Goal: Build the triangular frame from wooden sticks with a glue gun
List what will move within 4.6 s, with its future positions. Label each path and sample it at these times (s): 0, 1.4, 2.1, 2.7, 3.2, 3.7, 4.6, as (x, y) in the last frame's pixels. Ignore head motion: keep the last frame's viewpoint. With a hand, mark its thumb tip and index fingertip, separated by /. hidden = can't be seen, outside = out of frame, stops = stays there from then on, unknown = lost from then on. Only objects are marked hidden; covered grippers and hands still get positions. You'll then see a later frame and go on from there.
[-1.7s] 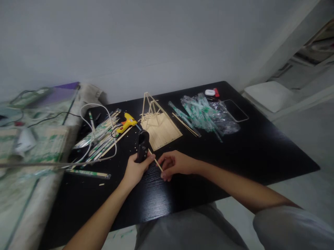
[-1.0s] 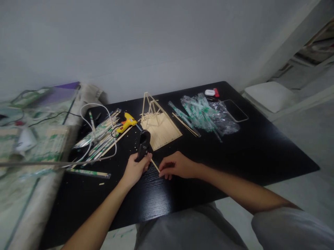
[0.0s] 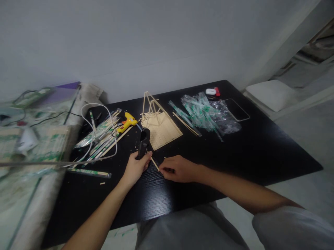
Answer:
black cutting pliers: (144, 143) (142, 144) (141, 145) (142, 147) (144, 148) (147, 148) (155, 169)
long wooden stick: (154, 162) (153, 164) (154, 164) (155, 165) (157, 165) (157, 165) (159, 155)
short wooden stick piece: hidden hidden hidden (161, 161) (159, 164) (159, 169) hidden
left hand: (153, 152)/(147, 160) (152, 153)/(147, 163) (151, 153)/(150, 161) (152, 154)/(150, 161) (155, 155)/(151, 161) (156, 156)/(153, 162) (157, 169)/(159, 164)
right hand: (162, 172)/(160, 175) (162, 172)/(159, 162) (161, 167)/(158, 159) (161, 167)/(159, 159) (160, 169)/(159, 163) (160, 174)/(158, 165) (161, 163)/(161, 154)

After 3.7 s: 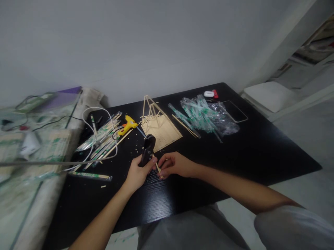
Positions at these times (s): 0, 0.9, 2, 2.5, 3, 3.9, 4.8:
black cutting pliers: (148, 151) (156, 171) (145, 166) (144, 165) (146, 166) (142, 160) (148, 168)
long wooden stick: (158, 167) (160, 157) (157, 156) (155, 159) stops
left hand: (157, 158)/(154, 165) (158, 171)/(159, 166) (155, 164)/(152, 162) (157, 164)/(155, 161) (158, 165)/(157, 163) (158, 163)/(156, 163) (141, 175)/(139, 167)
right hand: (161, 176)/(159, 167) (161, 165)/(161, 157) (160, 164)/(159, 153) (160, 167)/(156, 155) (160, 167)/(157, 155) (160, 167)/(157, 158) (161, 165)/(157, 153)

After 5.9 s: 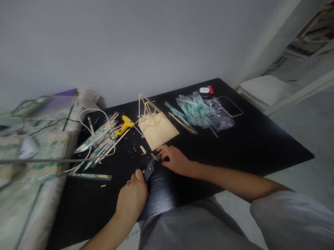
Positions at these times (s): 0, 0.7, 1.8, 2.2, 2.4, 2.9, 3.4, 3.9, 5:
black cutting pliers: (149, 169) (144, 144) (150, 157) (150, 157) (149, 157) (151, 153) (152, 155) (153, 154) (148, 150)
long wooden stick: (154, 157) (170, 141) (164, 150) (163, 149) (163, 152) (163, 145) (159, 147) stops
left hand: (141, 179)/(140, 182) (146, 150)/(144, 149) (154, 160)/(148, 159) (153, 159)/(144, 160) (152, 159)/(144, 161) (152, 160)/(147, 153) (147, 160)/(149, 151) (149, 161)/(150, 152) (148, 155)/(147, 150)
right hand: (160, 162)/(156, 152) (165, 147)/(167, 140) (161, 158)/(159, 154) (161, 157)/(159, 155) (162, 149)/(157, 152) (162, 155)/(164, 149) (161, 155)/(164, 151) (161, 155)/(164, 152) (162, 151)/(158, 152)

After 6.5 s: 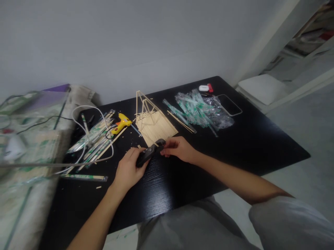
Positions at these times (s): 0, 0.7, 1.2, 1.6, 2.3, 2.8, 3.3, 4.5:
black cutting pliers: (149, 152) (149, 155) (150, 158) (151, 158) (136, 143) (131, 143) (137, 147) (156, 168)
long wooden stick: (157, 145) (158, 148) (159, 151) (159, 152) (160, 151) (150, 160) (152, 164) (155, 153)
short wooden stick piece: hidden hidden hidden hidden (161, 154) (159, 162) (157, 170) hidden
left hand: (147, 158)/(146, 151) (151, 159)/(143, 162) (151, 162)/(144, 164) (150, 162)/(144, 167) (140, 150)/(135, 156) (143, 151)/(143, 155) (148, 154)/(145, 161) (150, 169)/(153, 161)
right hand: (160, 154)/(165, 150) (158, 156)/(162, 152) (161, 163)/(155, 150) (162, 165)/(154, 149) (161, 162)/(154, 147) (160, 178)/(150, 164) (156, 169)/(155, 165) (157, 160)/(157, 152)

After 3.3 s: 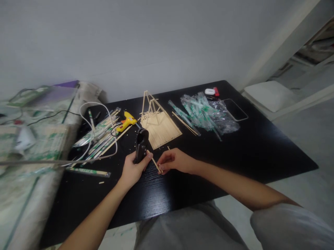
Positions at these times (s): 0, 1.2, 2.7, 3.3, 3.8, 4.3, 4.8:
black cutting pliers: (141, 145) (159, 168) (144, 158) (148, 162) (138, 157) (143, 167) (146, 167)
long wooden stick: (155, 163) (159, 153) (156, 157) stops
left hand: (151, 153)/(148, 160) (152, 168)/(156, 160) (156, 161)/(153, 158) (156, 164)/(154, 161) (145, 159)/(143, 156) (133, 174)/(132, 169) (149, 176)/(136, 175)
right hand: (159, 169)/(158, 165) (161, 160)/(160, 152) (158, 165)/(158, 154) (159, 164)/(155, 154) (159, 164)/(155, 152) stops

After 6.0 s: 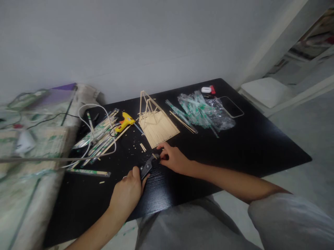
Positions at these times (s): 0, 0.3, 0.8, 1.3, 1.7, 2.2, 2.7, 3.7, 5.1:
black cutting pliers: (147, 167) (139, 151) (148, 151) (150, 159) (149, 159) (142, 147) (146, 151) (141, 145) (155, 161)
long wooden stick: (155, 156) (143, 140) (160, 148) (166, 154) (165, 152) (161, 151) (160, 166) (155, 162) (156, 152)
short wooden stick piece: hidden hidden (161, 154) (161, 154) (161, 154) (161, 154) (161, 154) (158, 164) hidden
left hand: (145, 174)/(137, 178) (141, 158)/(134, 154) (148, 153)/(143, 159) (153, 159)/(143, 167) (153, 159)/(141, 166) (145, 151)/(140, 159) (156, 159)/(155, 160) (153, 155)/(152, 156) (159, 166)/(158, 160)
right hand: (160, 162)/(156, 150) (159, 161)/(159, 154) (158, 161)/(160, 151) (162, 149)/(160, 152) (162, 149)/(161, 152) (160, 153)/(160, 154) (157, 169)/(158, 168) (158, 166)/(155, 160) (158, 163)/(158, 152)

